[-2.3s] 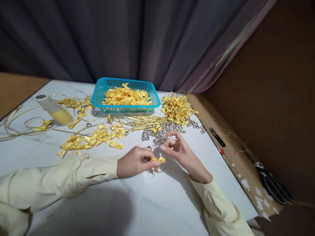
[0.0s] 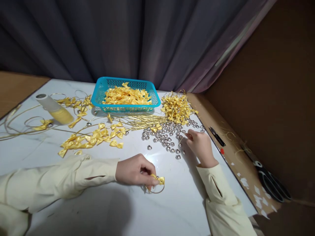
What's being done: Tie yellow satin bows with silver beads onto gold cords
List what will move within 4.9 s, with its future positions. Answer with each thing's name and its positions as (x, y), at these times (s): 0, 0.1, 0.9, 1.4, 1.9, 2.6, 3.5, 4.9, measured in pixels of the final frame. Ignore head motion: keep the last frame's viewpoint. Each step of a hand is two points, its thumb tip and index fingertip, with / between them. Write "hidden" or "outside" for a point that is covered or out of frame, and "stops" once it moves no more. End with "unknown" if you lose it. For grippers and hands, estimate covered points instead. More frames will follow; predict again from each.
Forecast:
yellow satin bow with gold cord loop: (158, 181) (159, 179) (158, 170) (159, 171) (159, 171) (158, 168) (159, 166) (161, 161)
left hand: (160, 184)/(153, 189) (160, 183)/(154, 187) (162, 172)/(154, 178) (163, 174)/(154, 178) (162, 173)/(154, 177) (162, 170)/(154, 174) (163, 169)/(156, 173) (163, 155)/(159, 171)
right hand: (190, 137)/(189, 142) (187, 137)/(186, 142) (159, 154)/(157, 160) (178, 130)/(173, 133) (173, 148)/(177, 120) (163, 159)/(154, 162) (180, 145)/(184, 155) (174, 139)/(172, 148)

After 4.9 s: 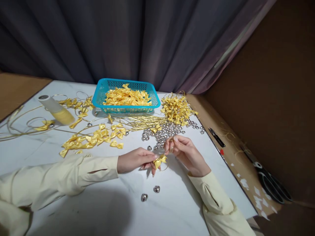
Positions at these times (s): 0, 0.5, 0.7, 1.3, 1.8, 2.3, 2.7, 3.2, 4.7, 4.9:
yellow satin bow with gold cord loop: (160, 161) (157, 170) (156, 172) (158, 169) (159, 166) (156, 164) (156, 163) (153, 164) (154, 160) (154, 159)
small black thread snips: (217, 138) (217, 138) (217, 138) (214, 133) (213, 138) (199, 177) (172, 170) (165, 169) (212, 165) (227, 158)
left hand: (163, 155)/(158, 171) (162, 164)/(152, 169) (161, 167)/(160, 160) (164, 160)/(163, 168) (161, 157)/(165, 166) (159, 154)/(164, 162) (160, 154)/(165, 161) (160, 155)/(166, 161) (157, 148)/(165, 150) (158, 152)/(161, 147)
right hand: (173, 140)/(172, 148) (181, 139)/(177, 149) (173, 138)/(171, 147) (209, 131)/(212, 131) (218, 140)/(213, 140) (194, 164)/(186, 161) (165, 170)/(163, 171) (158, 167)/(159, 176) (204, 160)/(203, 162) (220, 156)/(221, 162)

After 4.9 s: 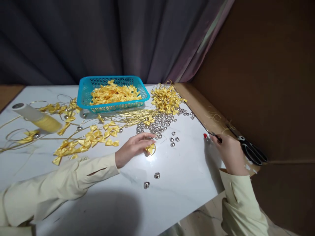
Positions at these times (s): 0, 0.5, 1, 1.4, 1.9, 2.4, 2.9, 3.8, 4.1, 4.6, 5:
yellow satin bow with gold cord loop: (150, 149) (151, 157) (157, 165) (158, 159) (159, 155) (162, 162) (155, 156) (153, 153) (173, 98) hidden hidden
small black thread snips: (216, 137) (213, 143) stops
left hand: (153, 142)/(156, 137) (155, 162)/(162, 140) (156, 160)/(162, 156) (152, 159)/(158, 162) (156, 168)/(157, 171) (159, 161)/(164, 154) (160, 157)/(160, 154) (154, 154)/(157, 150) (176, 99)/(176, 100) unknown
right hand: (210, 136)/(212, 141) (168, 157)/(163, 148) (160, 166)/(155, 158) (160, 165)/(159, 156) (167, 155)/(163, 151) (168, 159)/(162, 157) (174, 157)/(166, 152) (176, 153)/(174, 149) (240, 161)/(234, 167) (262, 173)/(271, 203) (153, 194)/(160, 181)

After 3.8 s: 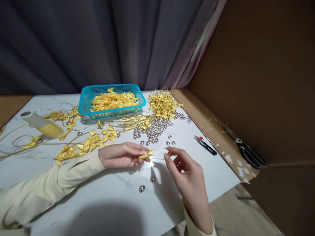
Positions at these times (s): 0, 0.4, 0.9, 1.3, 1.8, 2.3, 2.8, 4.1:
yellow satin bow with gold cord loop: (146, 155) (165, 104) hidden hidden hidden hidden hidden hidden
silver bead: (153, 179) (153, 179) (153, 179) (153, 179) (154, 165) (156, 154) stops
left hand: (146, 156)/(150, 153) (168, 105)/(168, 105) unknown
right hand: (168, 156)/(166, 152) (222, 161)/(219, 168) (244, 172)/(253, 201) (146, 196)/(154, 183) (156, 157)/(155, 159) (163, 129)/(164, 135) (157, 126)/(153, 126) (159, 141)/(160, 140)

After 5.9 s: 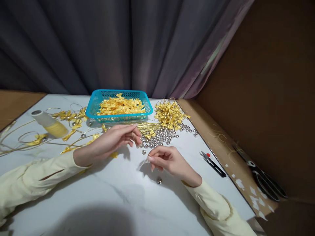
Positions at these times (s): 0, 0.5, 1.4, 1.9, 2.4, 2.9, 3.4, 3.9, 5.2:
left hand: (139, 126)/(142, 139) (155, 157)/(160, 152) (152, 147)/(152, 155) (155, 161)/(154, 166) (154, 152)/(154, 157) (152, 152)/(152, 155) (152, 153)/(151, 158) (150, 152)/(140, 159) (150, 152)/(140, 157)
right hand: (147, 158)/(149, 163) (154, 159)/(148, 164) (154, 156)/(152, 161) (154, 153)/(156, 162) (154, 154)/(150, 157) (155, 156)/(151, 154) (155, 154)/(148, 153) stops

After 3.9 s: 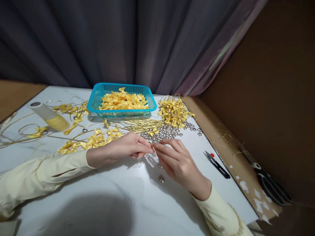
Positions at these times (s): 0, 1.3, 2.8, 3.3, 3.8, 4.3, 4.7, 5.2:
left hand: (155, 150)/(144, 158) (154, 151)/(143, 155) (149, 156)/(157, 149) (151, 150)/(153, 151) (153, 151)/(145, 159) (158, 157)/(149, 164) (156, 142)/(146, 153) (155, 152)/(152, 165)
right hand: (159, 155)/(151, 151) (159, 154)/(151, 153) (159, 154)/(151, 157) (159, 152)/(154, 154) (159, 153)/(156, 137) (162, 151)/(153, 148) (160, 150)/(155, 153) (162, 154)/(159, 162)

